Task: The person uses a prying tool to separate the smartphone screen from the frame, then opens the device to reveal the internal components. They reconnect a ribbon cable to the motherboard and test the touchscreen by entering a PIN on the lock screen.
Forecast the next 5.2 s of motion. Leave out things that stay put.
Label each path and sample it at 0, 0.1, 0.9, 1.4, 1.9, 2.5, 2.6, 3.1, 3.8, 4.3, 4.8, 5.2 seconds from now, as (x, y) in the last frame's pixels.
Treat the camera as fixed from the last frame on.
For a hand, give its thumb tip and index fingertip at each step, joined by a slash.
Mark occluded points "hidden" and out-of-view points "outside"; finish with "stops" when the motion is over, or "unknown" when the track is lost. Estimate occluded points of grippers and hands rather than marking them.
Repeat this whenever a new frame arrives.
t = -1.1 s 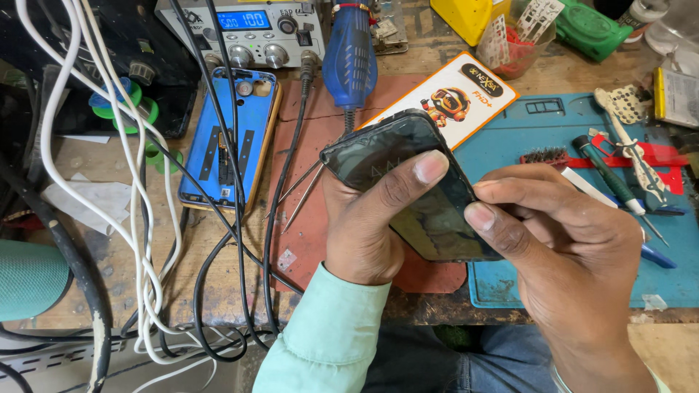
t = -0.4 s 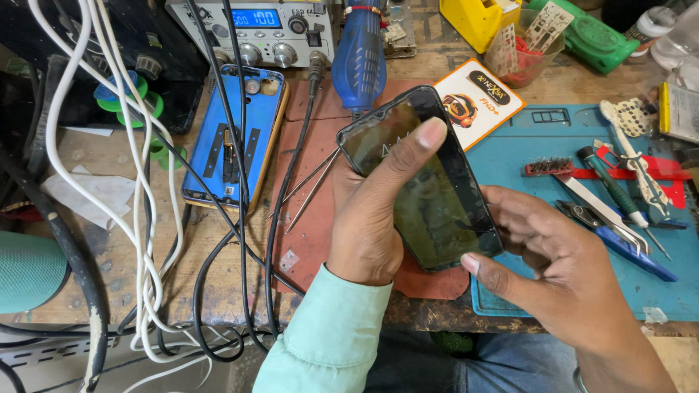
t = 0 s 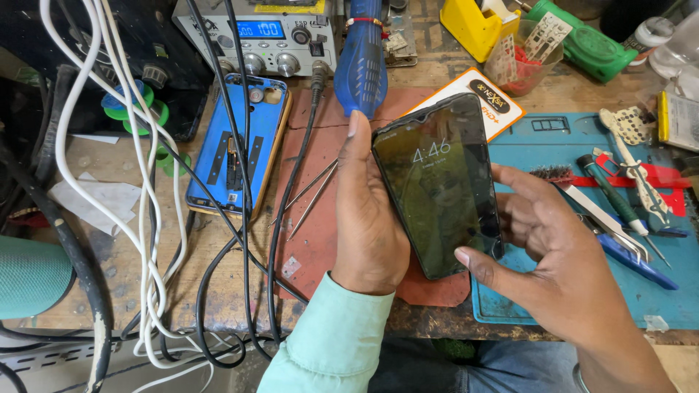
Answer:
black smartphone: (439, 183) (440, 184) (441, 184) (442, 183) (434, 174) (430, 172) stops
left hand: (351, 124)/(404, 105) (356, 125)/(407, 107) (357, 127)/(404, 107) (356, 126)/(412, 110) (347, 120)/(402, 107) (336, 129)/(365, 92) (336, 128)/(368, 95) (336, 127)/(374, 99) (339, 131)/(373, 100) (342, 127)/(384, 106) (339, 129)/(368, 93) (339, 129)/(369, 96)
right hand: (465, 253)/(492, 167) (471, 226)/(505, 149) (484, 253)/(536, 187) (491, 260)/(540, 196) (468, 262)/(487, 214) (439, 283)/(428, 230) (443, 284)/(435, 228) (448, 280)/(441, 224) (436, 286)/(434, 228) (497, 272)/(497, 232) (489, 280)/(482, 231) (495, 280)/(493, 230)

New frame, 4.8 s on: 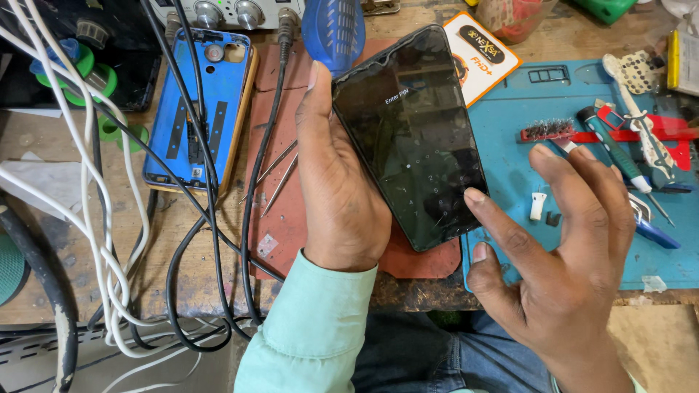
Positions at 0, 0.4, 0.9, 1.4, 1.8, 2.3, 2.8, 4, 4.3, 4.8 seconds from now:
left hand: (312, 89)/(344, 46) (312, 90)/(346, 50) (312, 89)/(347, 49) (314, 97)/(338, 49) (316, 87)/(361, 57) (314, 90)/(350, 49) (314, 93)/(349, 53) (313, 97)/(344, 51) stops
right hand: (480, 247)/(473, 197) (486, 247)/(485, 196) (487, 248)/(485, 200) (443, 252)/(436, 199) (492, 259)/(487, 216) (482, 266)/(470, 228) (497, 255)/(490, 221) (489, 248)/(483, 200) (481, 249)/(473, 203) (462, 256)/(450, 210)

